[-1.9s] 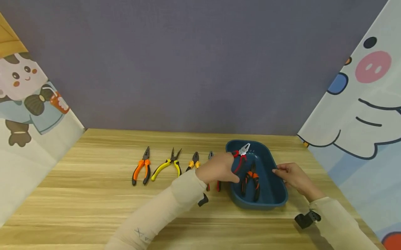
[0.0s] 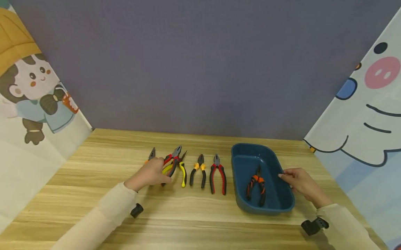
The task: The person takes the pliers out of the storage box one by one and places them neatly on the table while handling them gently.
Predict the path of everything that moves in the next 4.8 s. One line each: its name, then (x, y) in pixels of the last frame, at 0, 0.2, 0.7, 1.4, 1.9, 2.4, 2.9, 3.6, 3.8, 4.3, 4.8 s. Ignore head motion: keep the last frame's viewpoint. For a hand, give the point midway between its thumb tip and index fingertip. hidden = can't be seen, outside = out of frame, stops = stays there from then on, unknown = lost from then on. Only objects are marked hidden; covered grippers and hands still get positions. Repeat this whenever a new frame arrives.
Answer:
red and black combination pliers: (172, 160) (166, 160) (150, 160) (138, 158) (134, 160) stops
left hand: (167, 178) (162, 178) (147, 177) (135, 176) (132, 177) (132, 179) (132, 181) (132, 180) (132, 181) stops

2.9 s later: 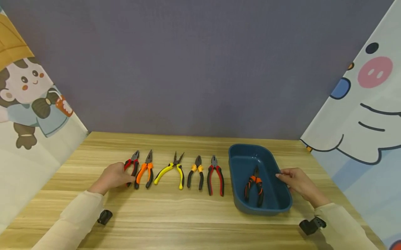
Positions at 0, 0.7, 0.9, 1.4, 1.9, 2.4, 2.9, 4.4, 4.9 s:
left hand: (129, 183) (129, 183) (130, 184) (130, 185) (128, 186) (129, 184) (125, 179) (173, 156) (190, 157)

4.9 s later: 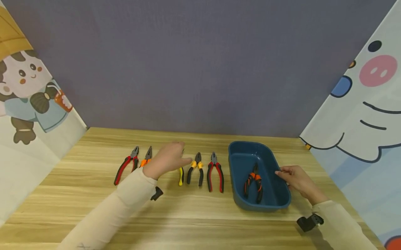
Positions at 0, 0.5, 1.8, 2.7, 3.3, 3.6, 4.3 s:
left hand: (190, 154) (206, 164) (250, 184) (260, 189) (263, 193) (264, 189) (263, 193)

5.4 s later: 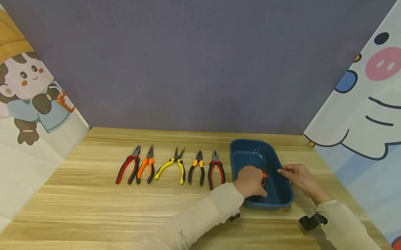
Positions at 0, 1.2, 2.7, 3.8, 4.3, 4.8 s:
black and orange striped needle-nose pliers: (263, 179) (244, 164) (169, 168) (125, 163) (116, 159) (114, 160)
left hand: (266, 194) (241, 183) (167, 180) (123, 171) (115, 167) (112, 172)

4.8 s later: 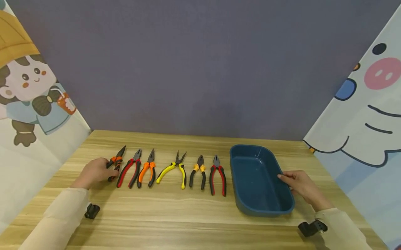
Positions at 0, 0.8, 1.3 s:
left hand: (112, 175) (112, 174) (102, 164)

